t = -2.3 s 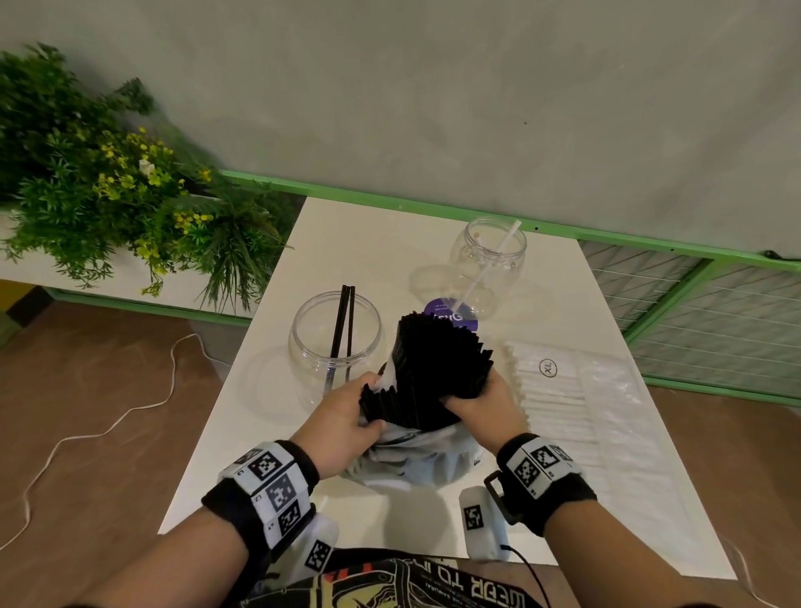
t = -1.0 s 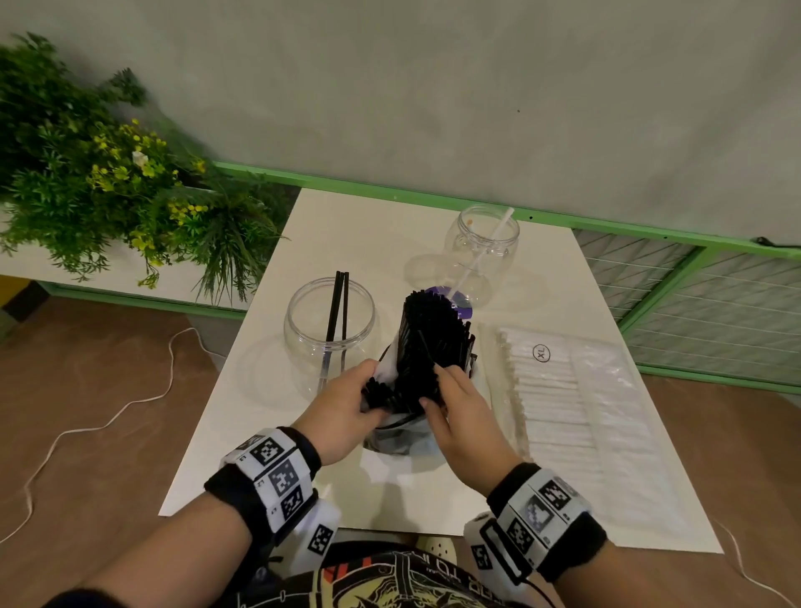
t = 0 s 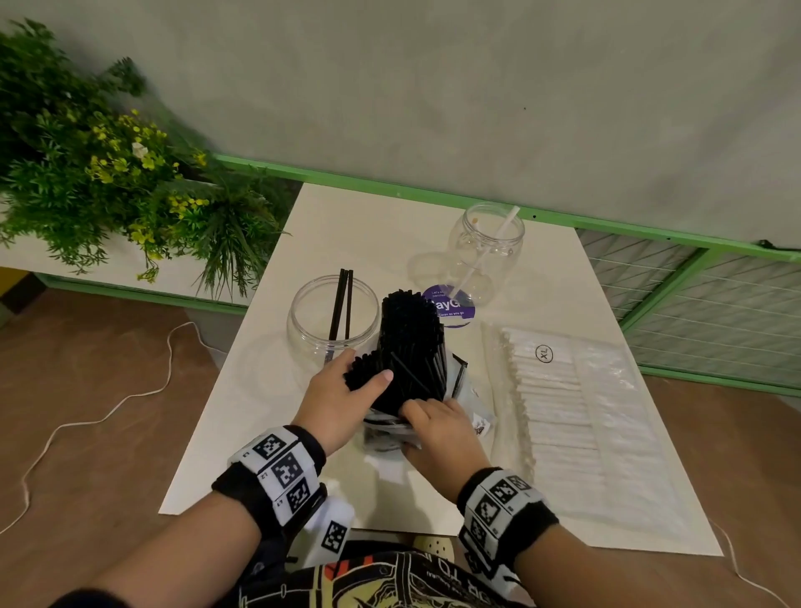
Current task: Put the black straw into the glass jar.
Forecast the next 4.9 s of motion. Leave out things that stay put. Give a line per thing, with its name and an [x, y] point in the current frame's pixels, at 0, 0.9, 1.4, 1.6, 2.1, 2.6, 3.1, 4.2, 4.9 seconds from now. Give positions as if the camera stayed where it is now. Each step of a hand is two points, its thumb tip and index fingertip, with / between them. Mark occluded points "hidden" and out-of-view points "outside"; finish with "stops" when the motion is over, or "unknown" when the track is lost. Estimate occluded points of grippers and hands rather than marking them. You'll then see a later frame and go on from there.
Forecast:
plastic bag of black straws: [413, 374] [405, 376] [402, 372] [414, 374] [423, 376] [436, 375] [445, 384] [438, 381] [442, 400]
left hand: [388, 369]/[376, 371] [378, 423]/[357, 376] [381, 444]/[382, 435] [378, 438]/[390, 422] [370, 425]/[393, 424] [369, 426]/[393, 421] [374, 431]/[401, 429] [383, 425]/[404, 417] [388, 423]/[412, 412]
right hand: [403, 450]/[404, 427] [415, 431]/[411, 398] [396, 434]/[404, 404] [406, 434]/[417, 406] [420, 431]/[426, 421] [441, 398]/[450, 396] [481, 369]/[499, 335] [440, 405]/[478, 347] [422, 423]/[459, 355]

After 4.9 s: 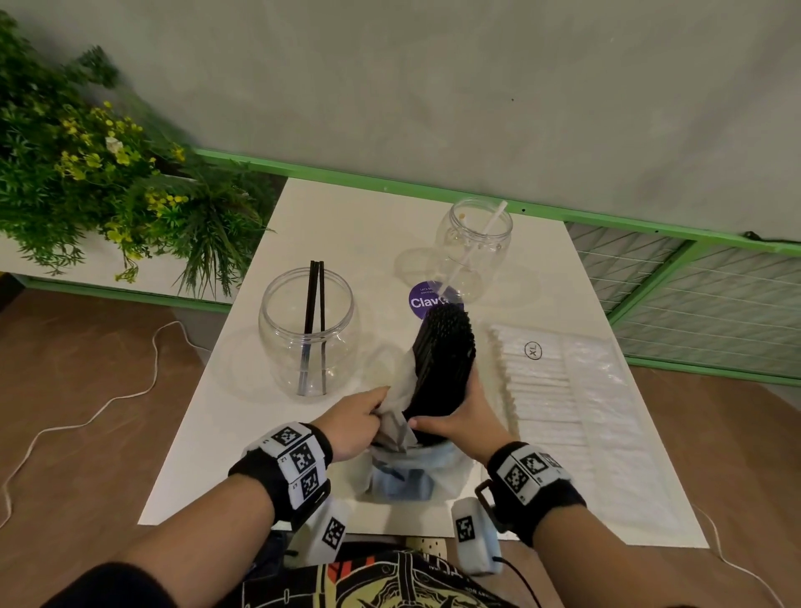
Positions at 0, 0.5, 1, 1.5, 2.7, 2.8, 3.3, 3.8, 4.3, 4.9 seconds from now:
plastic bag of black straws: [429, 401] [388, 418] [222, 422] [232, 424] [236, 419] [237, 419] [252, 418] [251, 421] [247, 419] [254, 426]
bunch of black straws: hidden hidden hidden hidden [331, 214] [333, 198] [314, 305] stops
left hand: [374, 426]/[399, 414] [383, 460]/[367, 393] [236, 471]/[207, 403] [231, 445]/[210, 387] [223, 439]/[211, 385] [222, 442]/[210, 388] [226, 434]/[211, 408] [215, 440]/[212, 426] [208, 428]/[207, 419] [218, 446]/[209, 388]
right hand: [408, 426]/[446, 355] [385, 453]/[394, 388] [230, 453]/[235, 384] [241, 431]/[252, 371] [316, 153]/[324, 143] [315, 150]/[323, 142] [311, 274]/[325, 243] [318, 403]/[325, 384] [304, 407]/[301, 370] [292, 460]/[290, 373]

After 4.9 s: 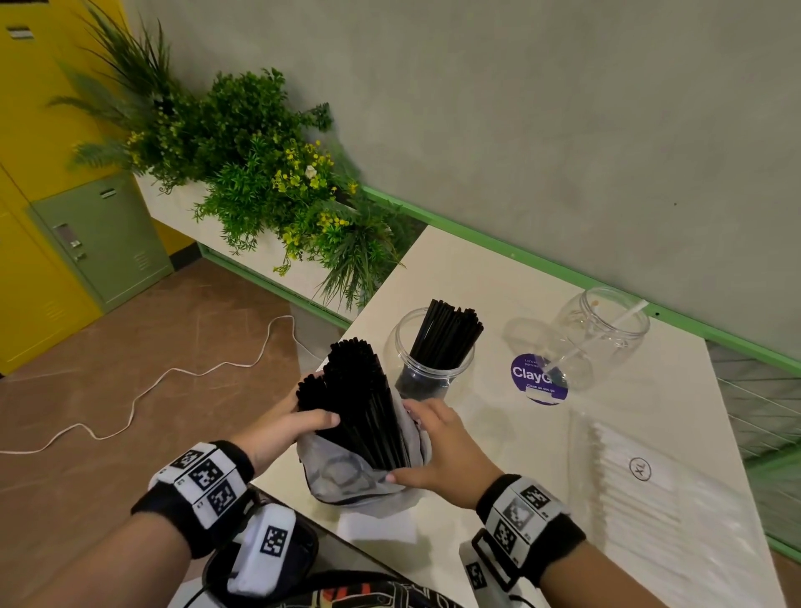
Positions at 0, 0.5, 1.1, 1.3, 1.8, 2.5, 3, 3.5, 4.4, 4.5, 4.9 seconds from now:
plastic bag of black straws: [363, 430] [360, 438] [359, 432] [362, 429] [366, 429] [367, 424] [367, 426] [372, 425] [375, 415] [375, 415] [368, 424]
bunch of black straws: hidden hidden [400, 430] [417, 417] [469, 338] [448, 310] [422, 334] hidden hidden hidden hidden
left hand: [343, 435]/[338, 383] [370, 434]/[363, 387] [357, 426]/[353, 381] [359, 417]/[353, 377] [360, 413]/[356, 374] [363, 409]/[358, 375] [364, 413]/[359, 384] [359, 410]/[360, 382] [367, 398]/[362, 374] [365, 399]/[361, 373] [356, 403]/[339, 360]
right hand: [383, 475]/[400, 395] [354, 456]/[376, 394] [368, 427]/[389, 414] [390, 399]/[409, 405] [478, 282]/[499, 267] [450, 267]/[473, 255] [417, 310]/[420, 280] [431, 292]/[426, 286] [440, 292]/[446, 275] [446, 304]/[449, 290] [425, 422]/[423, 414]

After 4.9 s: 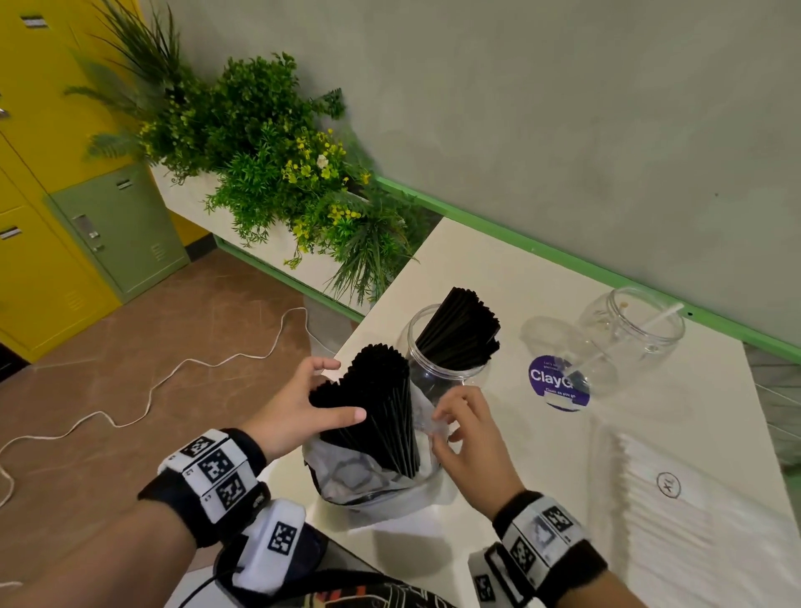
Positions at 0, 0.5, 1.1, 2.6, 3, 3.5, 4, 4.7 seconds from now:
plastic bag of black straws: [373, 436] [385, 444] [385, 449] [393, 463] [390, 464] [391, 465] [393, 466] [381, 457]
bunch of black straws: hidden hidden hidden [489, 414] [496, 416] [517, 395] [546, 300] [448, 330]
left hand: [359, 416]/[344, 365] [362, 410]/[361, 371] [382, 426]/[386, 383] [383, 422]/[385, 386] [381, 425]/[383, 387] [383, 420]/[378, 384] [379, 423]/[376, 388] [364, 417]/[368, 385]
right hand: [435, 433]/[432, 425] [473, 429]/[449, 420] [390, 485]/[428, 389] [483, 368]/[553, 312] [504, 360]/[533, 331] [539, 334]/[574, 306] [602, 248]/[663, 218] [442, 305]/[453, 287]

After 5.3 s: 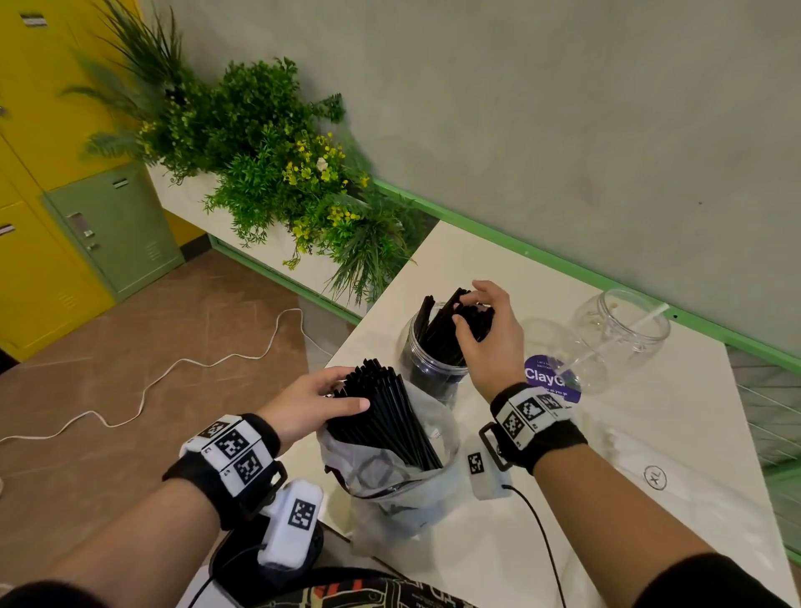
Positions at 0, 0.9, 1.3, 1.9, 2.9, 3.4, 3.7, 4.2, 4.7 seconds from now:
right hand: [462, 317]/[476, 282] [455, 355]/[478, 299] [434, 339]/[447, 280] [451, 286]/[454, 282] [436, 297]/[444, 289] [436, 303]/[430, 289] [446, 298]/[445, 291] [426, 318]/[431, 298] [413, 386]/[408, 368]

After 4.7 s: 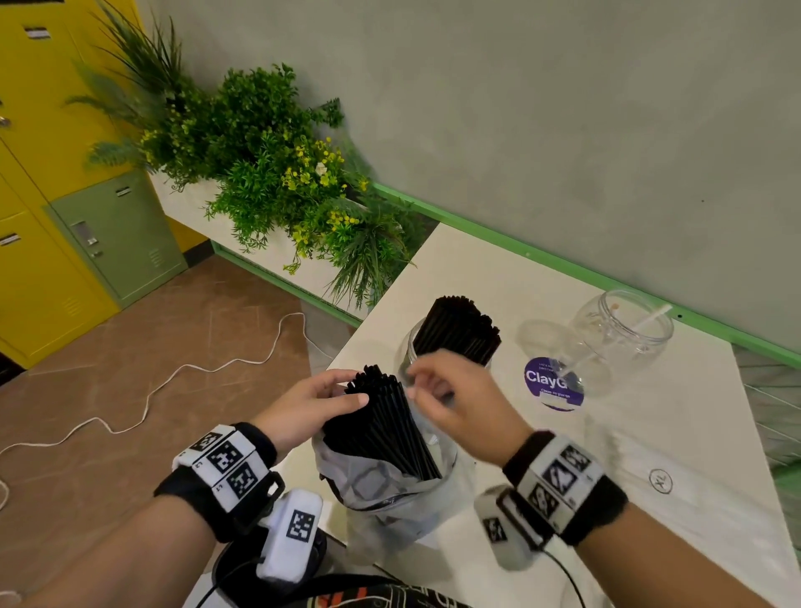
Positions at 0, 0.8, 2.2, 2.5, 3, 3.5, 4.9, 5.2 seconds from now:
plastic bag of black straws: [386, 453] [386, 460] [390, 464] [396, 463] [396, 461] [390, 455] [396, 463] [398, 464]
bunch of black straws: hidden hidden [475, 398] [505, 359] [513, 281] [491, 322] [443, 348] hidden
left hand: [370, 402]/[367, 377] [395, 405]/[396, 397] [391, 420]/[384, 388] [390, 421]/[379, 387] [385, 419]/[376, 384] [379, 416]/[372, 384] [387, 420]/[380, 386] [386, 422]/[379, 387]
right hand: [409, 391]/[404, 373] [387, 450]/[400, 420] [484, 337]/[485, 298] [524, 284]/[539, 243] [575, 228]/[615, 195] [529, 279]/[547, 259] [425, 348]/[427, 320] [431, 319]/[440, 307]

